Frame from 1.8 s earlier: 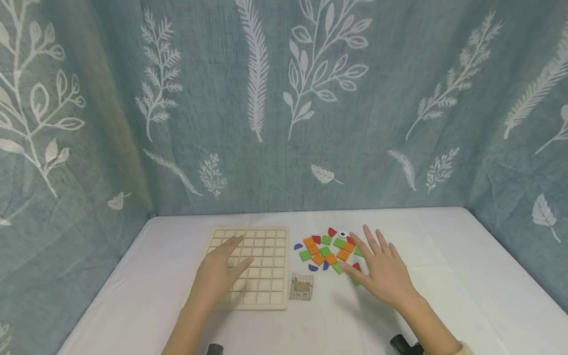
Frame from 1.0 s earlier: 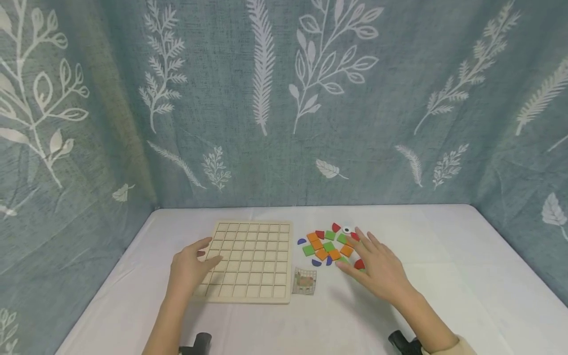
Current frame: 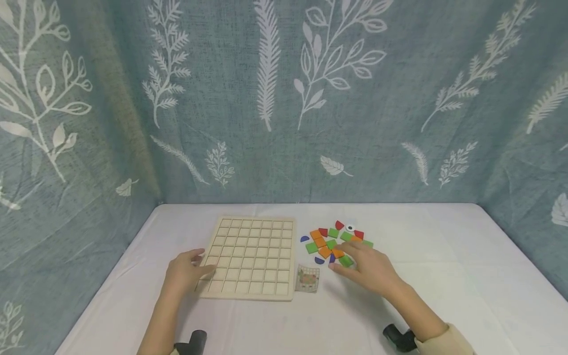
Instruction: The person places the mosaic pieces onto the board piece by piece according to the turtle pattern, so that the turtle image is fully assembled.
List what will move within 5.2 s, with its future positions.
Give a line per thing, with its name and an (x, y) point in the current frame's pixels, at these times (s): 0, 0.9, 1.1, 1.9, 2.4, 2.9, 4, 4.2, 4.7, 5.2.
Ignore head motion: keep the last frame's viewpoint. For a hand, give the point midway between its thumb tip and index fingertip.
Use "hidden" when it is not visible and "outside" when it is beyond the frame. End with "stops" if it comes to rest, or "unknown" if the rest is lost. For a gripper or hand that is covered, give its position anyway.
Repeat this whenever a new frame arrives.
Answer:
left hand: (200, 256) (196, 264) (197, 264) (197, 251) (199, 241) (200, 244) (197, 256) stops
right hand: (320, 255) (332, 249) (332, 248) (335, 240) (336, 239) (337, 240) (336, 238) (335, 238) (336, 238) (338, 231)

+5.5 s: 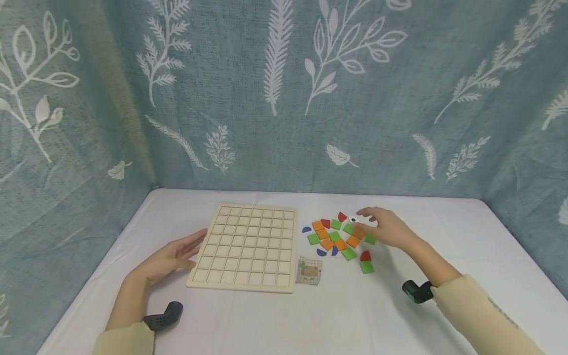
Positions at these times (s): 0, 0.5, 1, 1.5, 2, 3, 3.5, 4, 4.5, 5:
left hand: (196, 247) (196, 246) (197, 246) (195, 249) (193, 253) (193, 246) (200, 240) (199, 230) (198, 237) (194, 243)

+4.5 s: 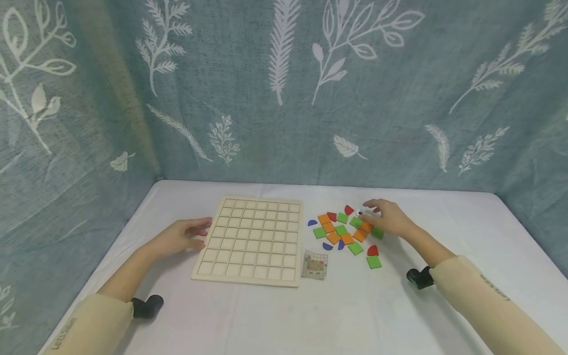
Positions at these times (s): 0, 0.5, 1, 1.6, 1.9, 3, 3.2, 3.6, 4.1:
white tile with black eye dot: (360, 213) (360, 213) (360, 213) (360, 213) (360, 213) (361, 210) (361, 210) (360, 209) (340, 205)
right hand: (348, 210) (350, 210) (350, 211) (345, 211) (345, 212) (346, 210) (346, 209) (343, 208) (324, 206)

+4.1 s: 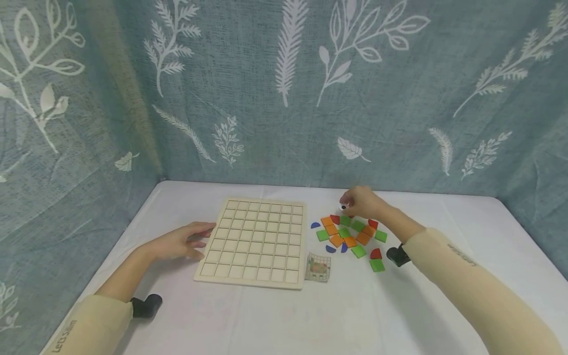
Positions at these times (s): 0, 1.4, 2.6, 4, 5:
white tile with black eye dot: (343, 207) (270, 209) (231, 210) stops
right hand: (328, 208) (257, 208) (220, 209) stops

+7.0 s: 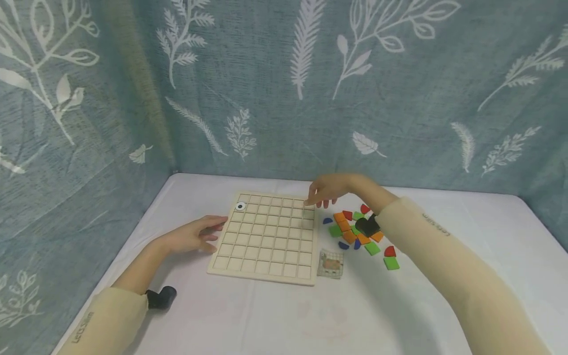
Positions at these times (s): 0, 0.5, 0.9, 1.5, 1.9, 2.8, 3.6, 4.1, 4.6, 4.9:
right hand: (297, 204) (322, 202) (334, 205) (334, 209) (334, 212) (333, 217) (335, 210) stops

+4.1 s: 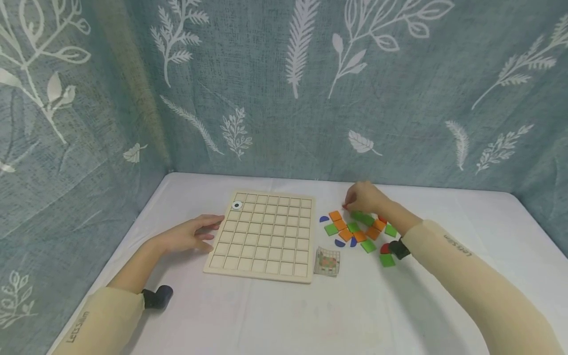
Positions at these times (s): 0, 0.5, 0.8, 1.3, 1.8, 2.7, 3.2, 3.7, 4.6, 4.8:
red quarter-circle mosaic piece: (346, 207) (348, 207) (346, 209) (341, 213) (334, 208) (320, 201) (304, 200) (294, 198) (267, 202) (263, 203)
right hand: (333, 206) (335, 204) (333, 206) (328, 210) (321, 205) (309, 198) (295, 198) (286, 195) (259, 199) (254, 200)

